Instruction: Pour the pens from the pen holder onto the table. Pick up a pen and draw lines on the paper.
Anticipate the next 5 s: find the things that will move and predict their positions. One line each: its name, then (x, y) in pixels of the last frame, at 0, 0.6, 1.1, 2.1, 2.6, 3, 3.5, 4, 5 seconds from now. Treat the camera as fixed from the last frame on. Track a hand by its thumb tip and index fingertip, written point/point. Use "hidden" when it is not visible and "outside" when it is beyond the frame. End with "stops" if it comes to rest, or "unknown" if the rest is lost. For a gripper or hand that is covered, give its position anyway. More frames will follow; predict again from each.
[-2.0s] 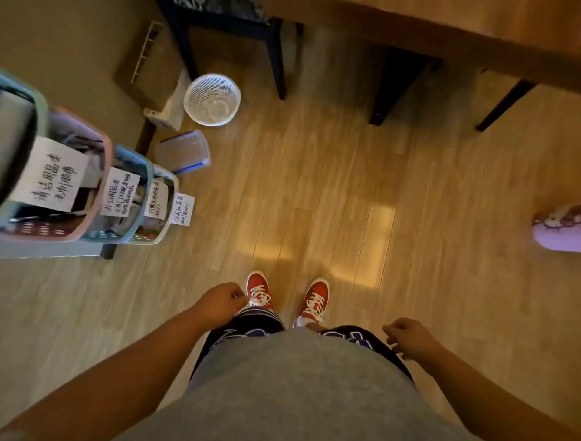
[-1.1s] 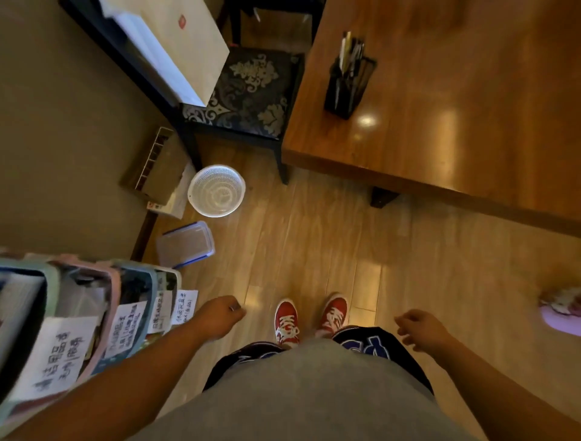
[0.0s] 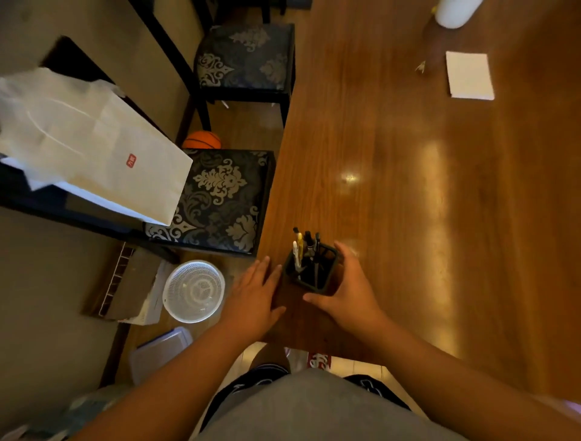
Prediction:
black mesh pen holder: (314, 267) (339, 256) (370, 245) (388, 245) (395, 269) (374, 282) (311, 258) (299, 266) (299, 266)
bunch of assorted pens: (303, 250) (336, 224) (375, 213) (376, 207) (373, 202) (370, 207) stops
clear gel pen with black grip: hidden hidden hidden (397, 207) (401, 206) (421, 216) (421, 216) (421, 216) (452, 245)
left hand: (287, 304)/(281, 260) (303, 274)/(303, 231) (320, 261)/(321, 213) (319, 260)/(320, 213) (317, 259)/(315, 218) (304, 280)/(300, 246) (280, 329)/(282, 303) (296, 319)/(292, 310) (405, 305)/(409, 275)
right hand: (303, 297)/(333, 242) (321, 261)/(347, 234) (359, 230)/(384, 230) (369, 219)/(400, 228) (373, 244)/(402, 254) (359, 279)/(385, 259) (303, 286)/(315, 243) (341, 286)/(350, 259) (450, 252)/(453, 259)

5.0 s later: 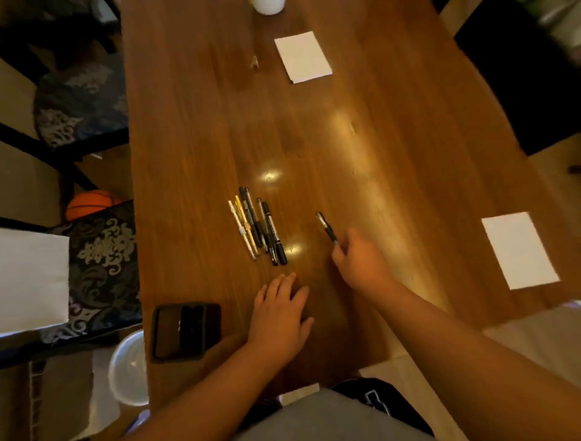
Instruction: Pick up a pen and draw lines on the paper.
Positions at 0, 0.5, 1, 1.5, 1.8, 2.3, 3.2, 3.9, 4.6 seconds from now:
clear gel pen with black grip: (333, 236) (458, 381) outside outside outside outside (564, 210) (546, 215) (555, 209)
left hand: (313, 315)/(308, 281) (388, 358)/(388, 332) outside/(576, 372) outside outside outside (535, 269)/(516, 260) (541, 268)/(518, 258) (544, 264)/(525, 252)
right hand: (336, 243)/(341, 247) (465, 391)/(461, 385) outside outside outside outside (541, 217)/(547, 216) (526, 220)/(527, 219) (532, 214)/(535, 213)

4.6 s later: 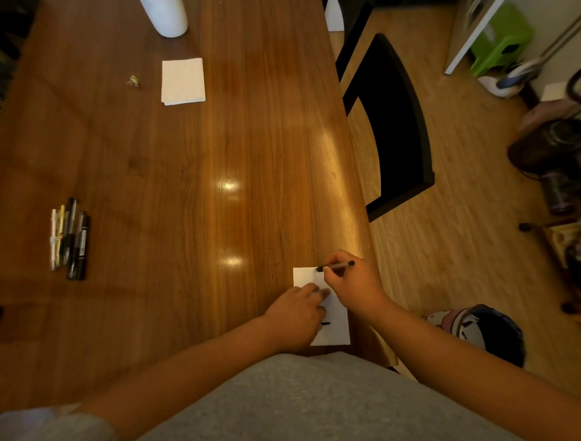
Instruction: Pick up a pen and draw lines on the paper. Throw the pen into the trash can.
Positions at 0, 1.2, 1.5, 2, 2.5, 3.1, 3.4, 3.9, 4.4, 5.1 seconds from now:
clear gel pen with black grip: (336, 266) (349, 273) (358, 271) (363, 271) (391, 287) (423, 302) (454, 313) (469, 336) outside (538, 368)
left hand: (324, 320)/(323, 304) (332, 322)/(332, 306) (335, 321)/(335, 304) (335, 319)/(334, 304) (336, 302)/(334, 293) (368, 315)/(364, 303) (394, 319)/(390, 308) (427, 337)/(422, 335) (551, 401)/(542, 393) (479, 346)/(472, 348)
right hand: (323, 267)/(323, 267) (338, 275)/(337, 274) (347, 271)/(346, 271) (350, 270)/(349, 270) (375, 285)/(373, 290) (403, 299)/(402, 305) (441, 311)/(441, 314) (452, 328)/(453, 335) outside (522, 360)/(519, 362)

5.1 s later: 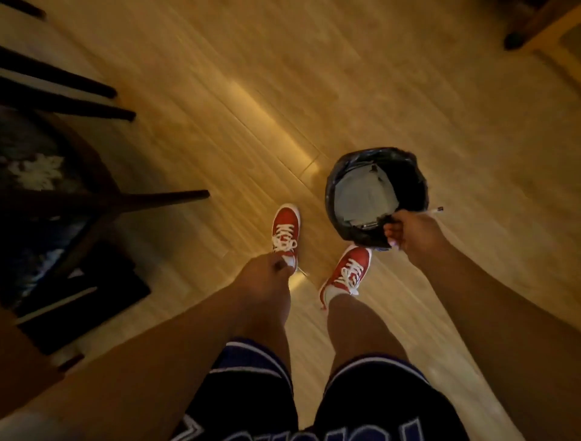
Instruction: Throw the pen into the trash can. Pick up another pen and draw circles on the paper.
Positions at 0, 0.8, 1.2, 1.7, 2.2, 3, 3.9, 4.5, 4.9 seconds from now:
left hand: (293, 264)/(289, 270) (286, 246)/(282, 249) (237, 305)/(237, 307) outside outside outside outside outside outside
right hand: (392, 216)/(388, 224) (367, 221)/(368, 224) (320, 270)/(324, 281) outside outside outside outside outside outside

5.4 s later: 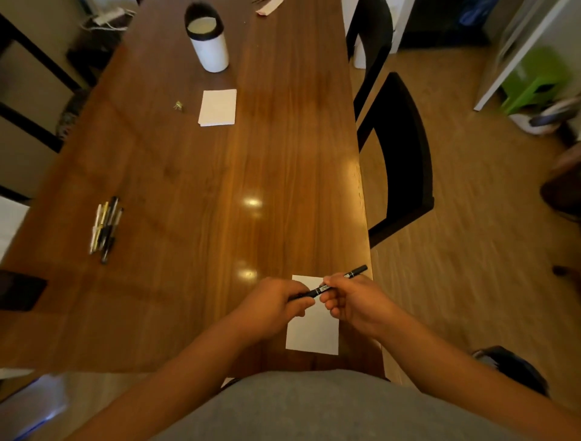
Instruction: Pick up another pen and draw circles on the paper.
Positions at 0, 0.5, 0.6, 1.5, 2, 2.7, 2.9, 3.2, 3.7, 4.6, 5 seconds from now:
black marker pen: (330, 285) (343, 273) (363, 267) (312, 279) (317, 277) (321, 280) (325, 277) (334, 280) (330, 280) (340, 282) (350, 283)
left hand: (312, 297)/(312, 305) (288, 287)/(290, 305) (274, 291)/(275, 306) (308, 326)/(311, 317) (310, 327)/(311, 316) (314, 325)/(313, 315) (314, 327)/(315, 315) (316, 328)/(314, 316) (319, 326)/(317, 315) (325, 325)/(323, 315) (327, 327)/(324, 317)
right hand: (323, 278)/(317, 286) (334, 268)/(329, 273) (354, 262)/(348, 267) (305, 281)/(305, 278) (309, 278)/(310, 275) (313, 281)/(314, 277) (317, 278)/(318, 275) (326, 280)/(327, 277) (323, 281)/(324, 278) (331, 283)/(332, 281) (342, 283)/(343, 281)

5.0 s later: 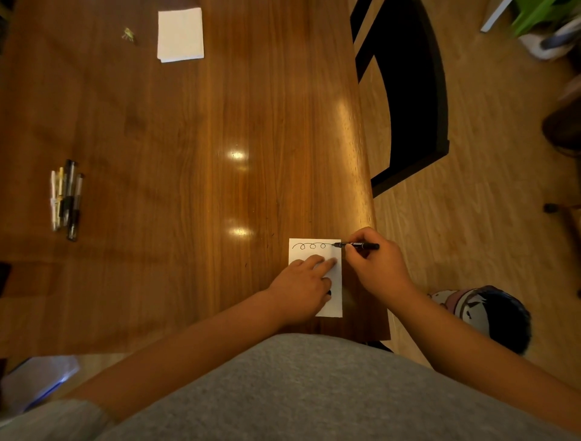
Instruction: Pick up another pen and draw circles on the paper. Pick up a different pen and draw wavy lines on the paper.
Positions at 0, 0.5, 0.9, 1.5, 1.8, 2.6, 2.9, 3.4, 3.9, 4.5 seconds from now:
black marker pen: (356, 246) (358, 245) (366, 250) (377, 254) (353, 256) (333, 203) (331, 192) (334, 200) stops
left hand: (332, 292)/(327, 281) (332, 292)/(326, 281) (333, 291)/(326, 280) (324, 279)/(317, 270) (326, 275)/(318, 268) (314, 224)/(323, 238) (293, 261)/(269, 226) (297, 269)/(267, 229) (281, 260)/(263, 244) (151, 282)/(151, 282)
right hand: (346, 245)/(347, 243) (347, 245)/(347, 243) (356, 250)/(356, 248) (367, 250)/(361, 256) (348, 249)/(343, 255) (323, 200)/(323, 214) (322, 186)/(329, 197) (323, 192)/(336, 203) (330, 215)/(342, 227) (219, 273)/(227, 279)

